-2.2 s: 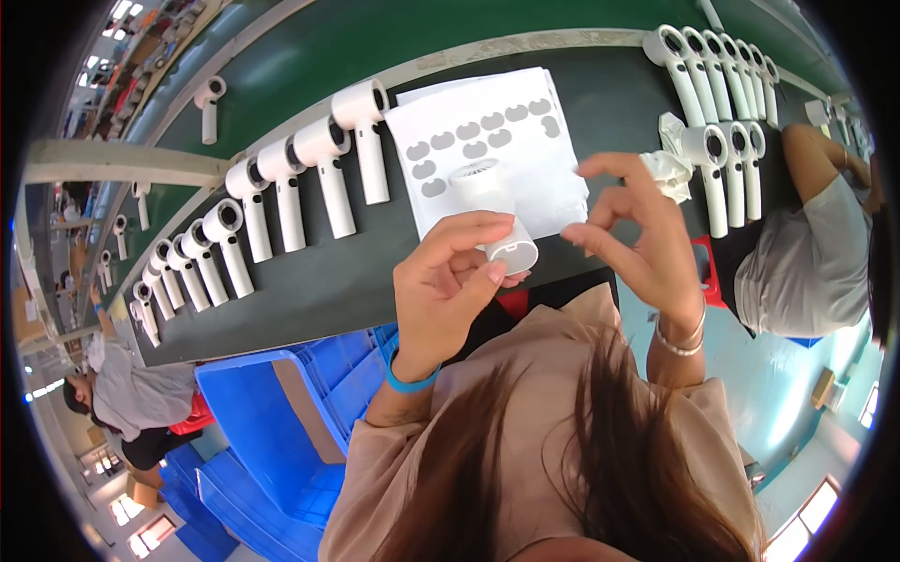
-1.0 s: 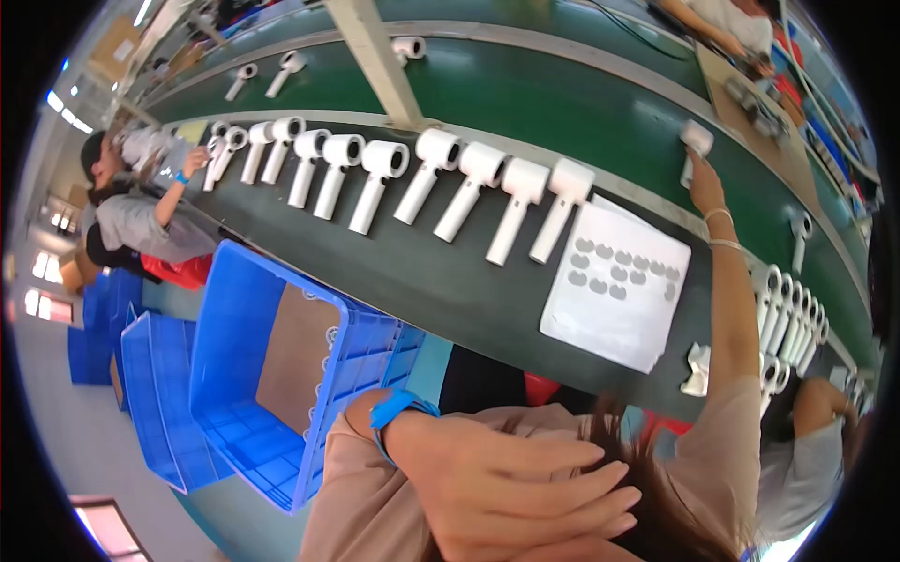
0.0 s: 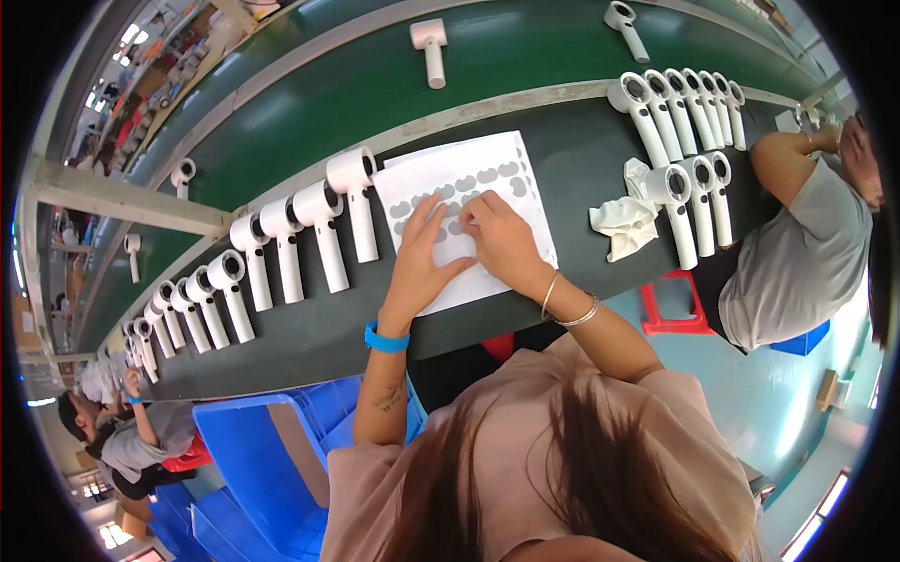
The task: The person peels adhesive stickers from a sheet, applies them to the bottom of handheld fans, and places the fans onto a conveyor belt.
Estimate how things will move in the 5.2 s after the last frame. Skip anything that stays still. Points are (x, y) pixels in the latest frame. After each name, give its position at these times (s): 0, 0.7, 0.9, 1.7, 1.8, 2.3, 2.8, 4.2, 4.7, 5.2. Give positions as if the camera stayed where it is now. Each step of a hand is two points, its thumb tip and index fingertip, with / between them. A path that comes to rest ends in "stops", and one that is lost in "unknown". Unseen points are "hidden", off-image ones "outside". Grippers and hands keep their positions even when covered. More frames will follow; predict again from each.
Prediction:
white handheld fan: (675, 208) (675, 208) (675, 208) (610, 173) (548, 189) (454, 246) (445, 258) stops
gray oval sticker: (512, 229) (573, 239) (591, 242) (568, 243) (564, 243) (541, 243) (496, 298) stops
left hand: (469, 263)/(447, 206) (457, 264)/(434, 207) (451, 262)/(433, 208) (455, 265)/(452, 231) (485, 278)/(478, 226) (466, 282)/(454, 244) (446, 292)/(448, 264) (472, 306)/(479, 274) (474, 305)/(481, 275) (476, 306)/(480, 281)
right hand: (471, 227)/(471, 220) (474, 239)/(473, 225) (609, 244)/(613, 237) (617, 205)/(688, 176) (576, 223)/(636, 193) (553, 253)/(556, 234) (518, 294)/(509, 267) (515, 287)/(542, 234) (515, 285)/(544, 233) (513, 288)/(543, 241)

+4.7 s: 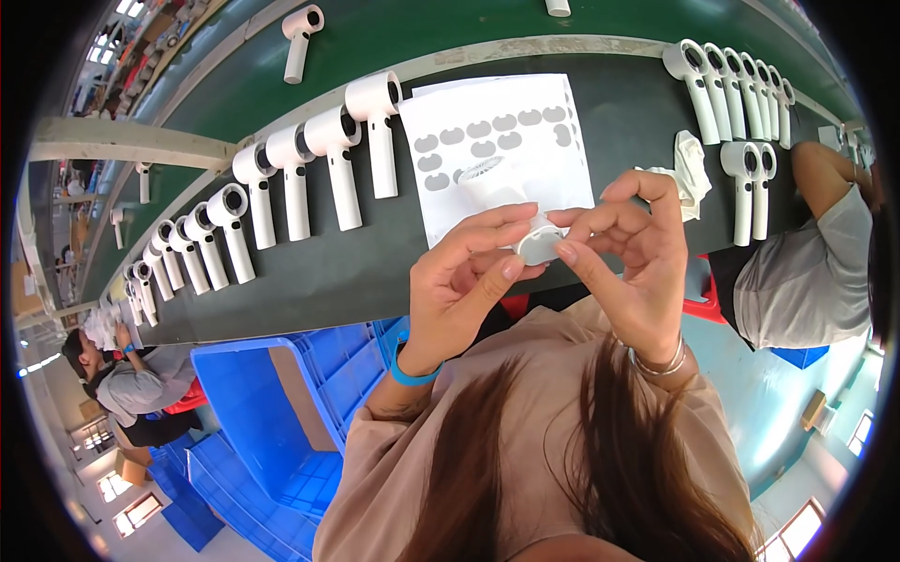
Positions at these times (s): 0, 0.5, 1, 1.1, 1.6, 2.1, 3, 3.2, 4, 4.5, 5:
white handheld fan: (508, 202) (512, 213) (533, 220) (519, 221) (421, 186) outside outside stops
white handheld fan: (741, 187) (741, 187) (741, 187) (741, 187) (741, 187) (741, 187) (741, 187) (741, 187) (729, 188) (731, 202) (502, 234)
gray oval sticker: (541, 249) (538, 256) (544, 262) (535, 260) (527, 271) hidden hidden hidden hidden hidden hidden
left hand: (515, 262)/(526, 228) (517, 264)/(525, 235) (522, 267)/(531, 238) (514, 264)/(522, 234) (523, 278)/(514, 245) (469, 277)/(476, 264) (457, 229)/(434, 185) (461, 227)/(436, 181) (431, 211)/(441, 212) (505, 237)/(511, 215) (482, 254)/(457, 203)
right hand: (565, 245)/(608, 192) (562, 249)/(606, 200) (563, 253)/(608, 210) (560, 244)/(590, 204) (511, 201)/(486, 192) outside (464, 187)/(464, 177) (471, 184)/(473, 175) (724, 238)/(752, 238) (714, 218)/(759, 215) (516, 270)/(506, 256)

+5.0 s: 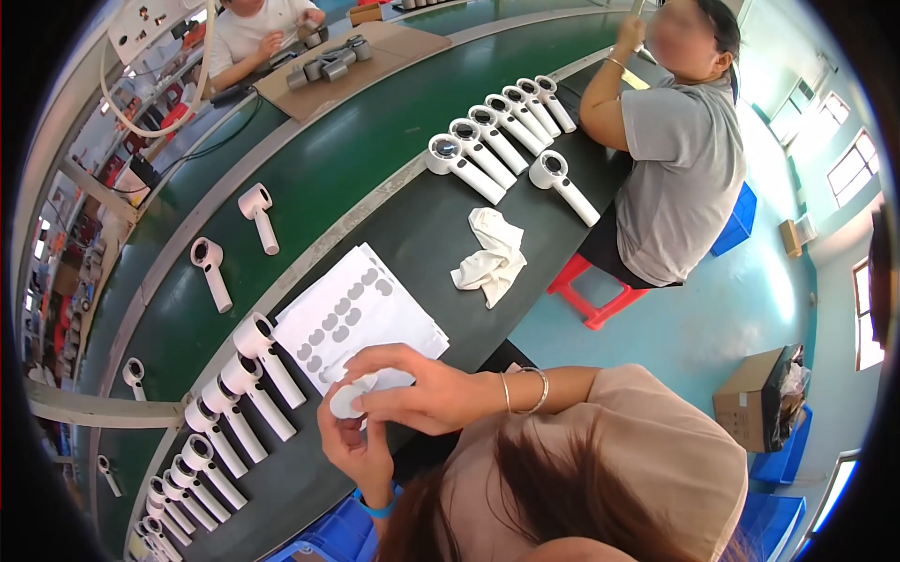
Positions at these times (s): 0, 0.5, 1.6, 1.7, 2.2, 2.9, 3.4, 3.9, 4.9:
white handheld fan: (371, 389) (353, 364) (333, 375) (333, 374) (330, 377) (328, 376) (329, 377) (320, 383) (254, 235)
gray oval sticker: hidden (402, 356) (365, 392) (365, 391) (366, 391) (371, 394) (373, 395) (369, 399) hidden
left hand: (371, 408)/(334, 385) (391, 394)/(362, 372) (385, 403)/(366, 368) (385, 403)/(367, 368) (387, 403)/(369, 368) (385, 405)/(369, 373) (389, 405)/(373, 375) (380, 408)/(364, 379) (337, 414)/(342, 402)
right hand: (389, 407)/(360, 405) (439, 351)/(417, 345) (401, 376)/(396, 343) (400, 376)/(397, 342) (403, 375)/(400, 337) (404, 384)/(400, 344) (407, 380)/(402, 346) (400, 369)/(395, 330) (292, 222)/(290, 220)

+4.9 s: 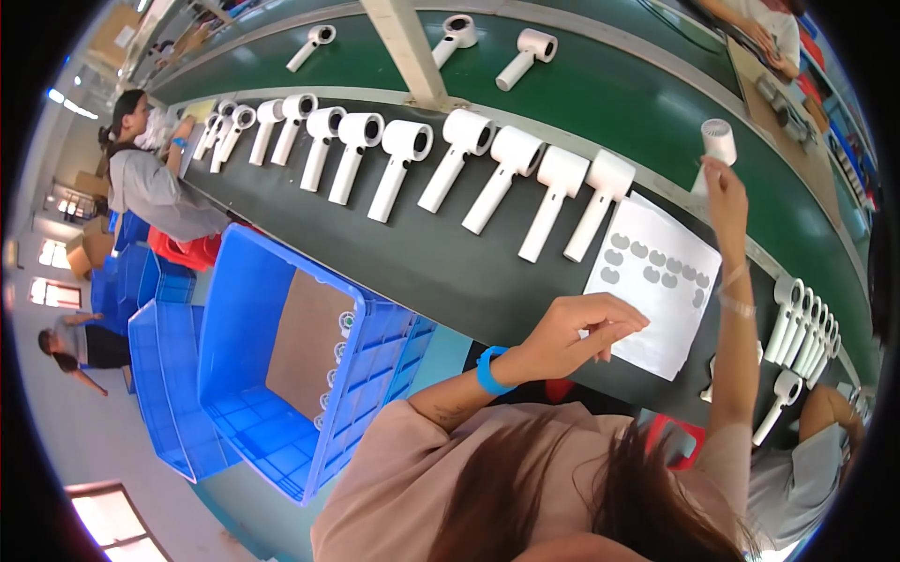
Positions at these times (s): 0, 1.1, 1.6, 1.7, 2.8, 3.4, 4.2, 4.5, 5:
white handheld fan: (714, 152) (711, 133) stops
white handheld fan: (778, 405) (778, 405) (778, 405) (778, 405) (776, 402) (768, 429) (655, 328) (670, 334) (677, 349)
gray oval sticker: (610, 275) hidden hidden hidden (781, 451) (807, 489) (716, 388) (690, 390) (686, 397)
left hand: (621, 328)/(635, 329) (597, 316)/(607, 252) (605, 315)/(619, 255) (605, 315)/(618, 256) (605, 312)/(620, 290) (625, 332)/(638, 319) (641, 363)/(665, 334) (645, 376)/(676, 346) (639, 398)/(674, 362)
right hand: (710, 171)/(705, 164) (608, 278)/(611, 276) (616, 273)/(619, 266) (615, 274)/(618, 267) (758, 432)/(774, 453) (772, 436)/(796, 484) (705, 387)/(721, 384) (683, 397)/(696, 382) (682, 396)/(716, 370)

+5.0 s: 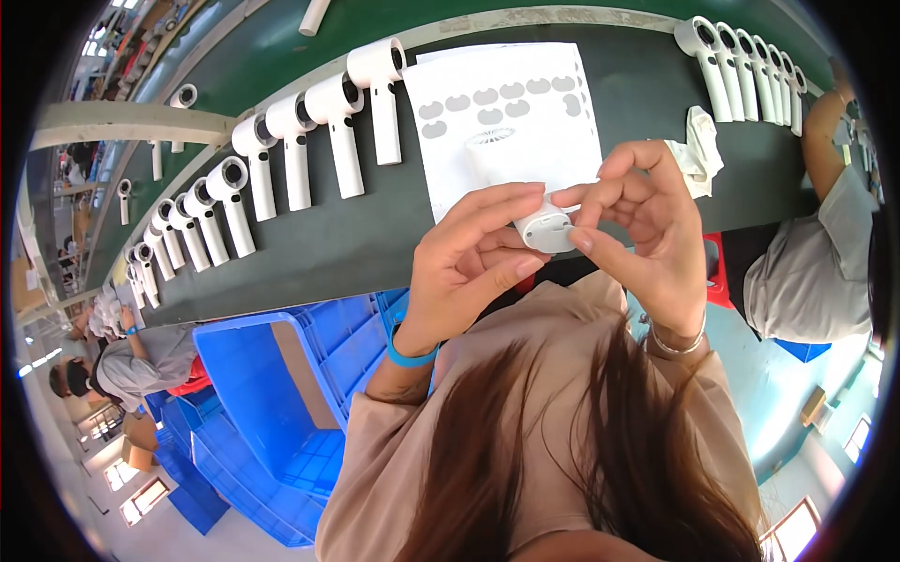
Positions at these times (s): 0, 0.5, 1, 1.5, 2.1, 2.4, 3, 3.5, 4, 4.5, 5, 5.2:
white handheld fan: (515, 183) (522, 179) (527, 177) (533, 179) (542, 178) (483, 184) (470, 64) outside stops
gray oval sticker: (554, 239) (553, 236) (551, 238) (552, 240) (553, 241) (514, 230) hidden hidden hidden hidden hidden hidden
right hand: (580, 231)/(606, 171) (580, 227)/(609, 179) (579, 228)/(613, 181) (576, 235)/(612, 185) (578, 235)/(612, 186) (548, 172)/(518, 148) (532, 91)/(503, 73) (518, 9)/outside (528, 115)/(534, 109) (543, 113)/(543, 102) (714, 109)/(737, 85) (698, 113)/(727, 81)

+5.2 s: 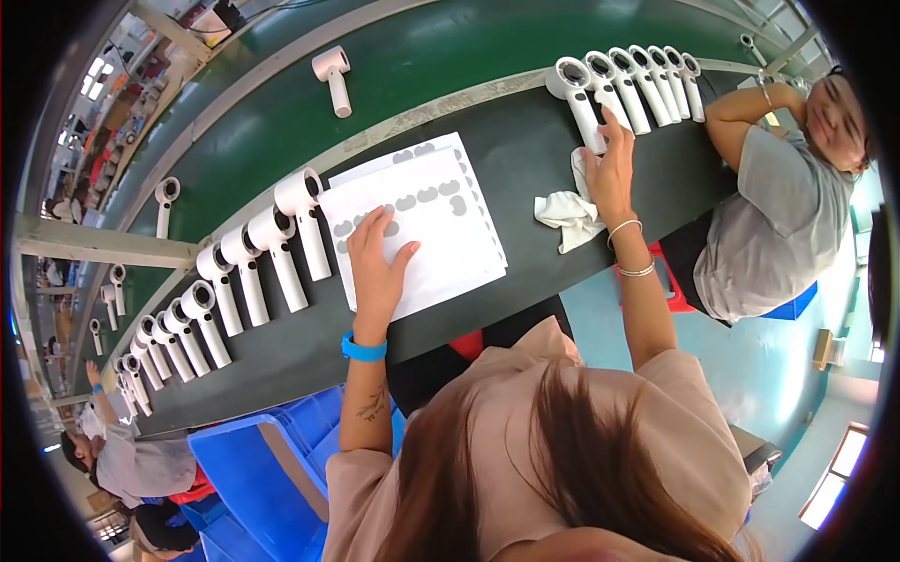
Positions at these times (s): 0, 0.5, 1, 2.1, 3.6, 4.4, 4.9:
white handheld fan: (578, 101) (556, 108) (471, 124) (382, 270) (384, 276) stops
left hand: (414, 247)/(390, 215) (416, 246)/(393, 215) (412, 245)/(388, 206) (419, 322)/(398, 284) (416, 324)/(408, 292) stops
right hand: (588, 151)/(604, 109) (584, 154)/(620, 104) (486, 135)/(468, 78) (446, 305)/(434, 290) (441, 301)/(467, 258) (441, 301)/(469, 259) (435, 302)/(461, 265)

